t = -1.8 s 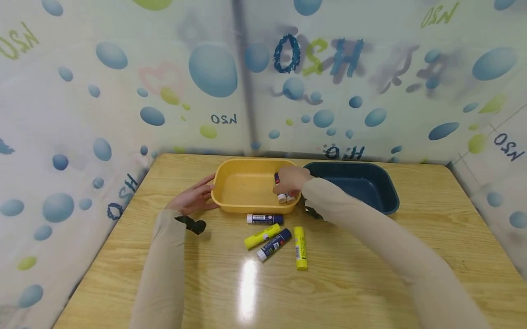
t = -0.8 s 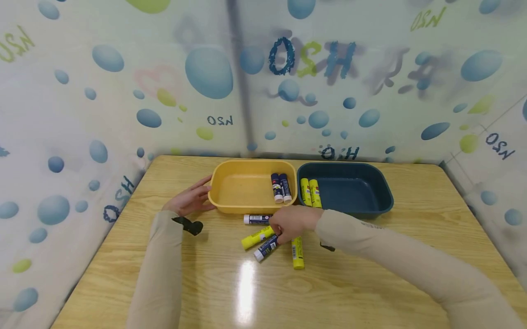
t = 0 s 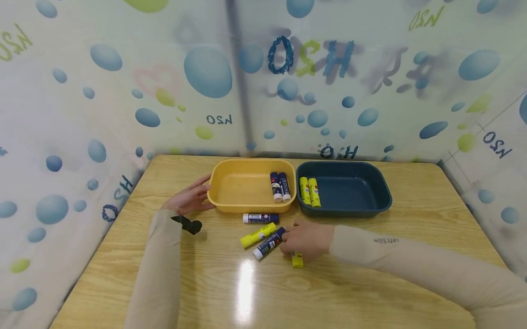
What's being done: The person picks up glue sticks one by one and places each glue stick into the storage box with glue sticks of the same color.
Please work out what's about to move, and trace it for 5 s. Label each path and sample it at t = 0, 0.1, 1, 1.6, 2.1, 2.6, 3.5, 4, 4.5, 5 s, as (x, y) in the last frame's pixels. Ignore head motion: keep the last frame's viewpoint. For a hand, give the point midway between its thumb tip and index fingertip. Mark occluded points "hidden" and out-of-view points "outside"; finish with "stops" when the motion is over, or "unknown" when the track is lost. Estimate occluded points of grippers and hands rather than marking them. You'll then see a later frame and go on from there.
yellow glue stick: (297, 259) (297, 259) (292, 259) (303, 262) (314, 253) (325, 238) (334, 208) (335, 199) (333, 200) (330, 203)
right hand: (292, 261) (290, 258) (285, 254) (297, 257) (313, 248) (325, 232) (333, 203) (333, 195) (329, 196) (324, 200)

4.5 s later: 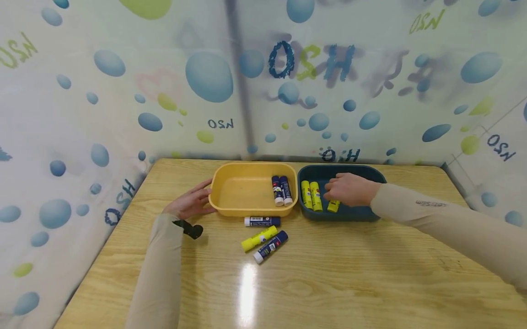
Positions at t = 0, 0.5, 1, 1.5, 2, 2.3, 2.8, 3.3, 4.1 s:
yellow glue stick: (334, 205) (330, 207) (325, 208) (324, 205) (317, 197) stops
right hand: (330, 200) (326, 204) (323, 208) (317, 200) (318, 192) (315, 196) (307, 208) (296, 222) (267, 243)

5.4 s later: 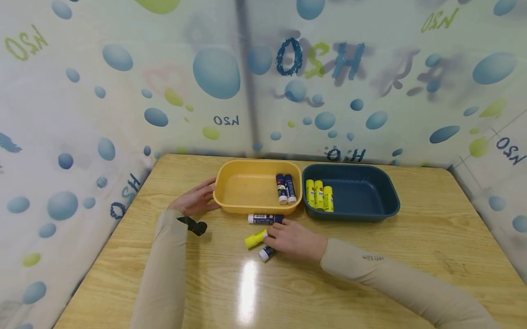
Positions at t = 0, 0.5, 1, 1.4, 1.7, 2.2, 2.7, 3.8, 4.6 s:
dark blue glue stick: (269, 251) (270, 253) (272, 255) (275, 244) (280, 237) (284, 226) (287, 211) (281, 193) (274, 195)
right hand: (266, 246) (267, 247) (269, 248) (275, 240) (280, 232) (282, 220) (286, 206) (278, 186) (270, 190)

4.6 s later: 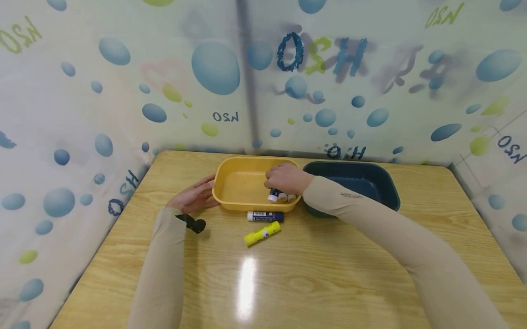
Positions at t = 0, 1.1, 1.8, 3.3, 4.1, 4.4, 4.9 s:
yellow glue stick: (263, 234) (263, 234) (263, 234) (263, 234) (253, 240) (257, 240) (270, 235)
right hand: (269, 187) (262, 199) (257, 194) (253, 233) (251, 237) (255, 238) (267, 237)

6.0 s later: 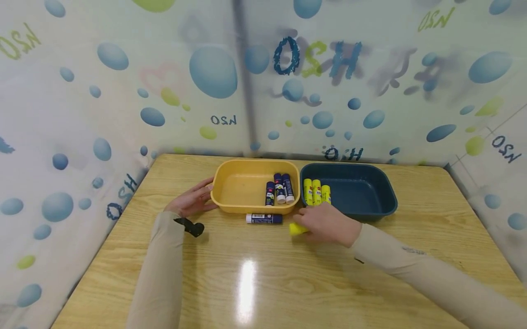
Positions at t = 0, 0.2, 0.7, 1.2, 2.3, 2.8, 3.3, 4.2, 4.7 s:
yellow glue stick: (298, 228) (302, 225) (309, 220) (320, 211) (334, 195) (346, 189) (345, 190) (340, 198) (336, 198)
right hand: (295, 232) (301, 229) (308, 224) (319, 213) (332, 200) (335, 191) (335, 190) (328, 190) (328, 191)

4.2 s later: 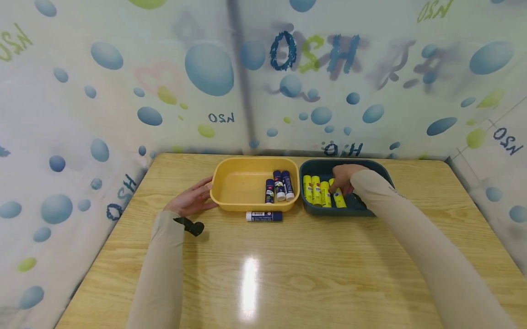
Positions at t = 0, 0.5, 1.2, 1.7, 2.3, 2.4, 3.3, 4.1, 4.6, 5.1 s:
dark blue glue stick: (264, 217) (264, 217) (264, 217) (264, 217) (264, 217) (264, 217) (257, 218) (259, 237) (257, 245) (257, 252)
right hand: (327, 187) (328, 187) (317, 192) (303, 204) (275, 227) (272, 227) (260, 226) (256, 227) (255, 240) (255, 246)

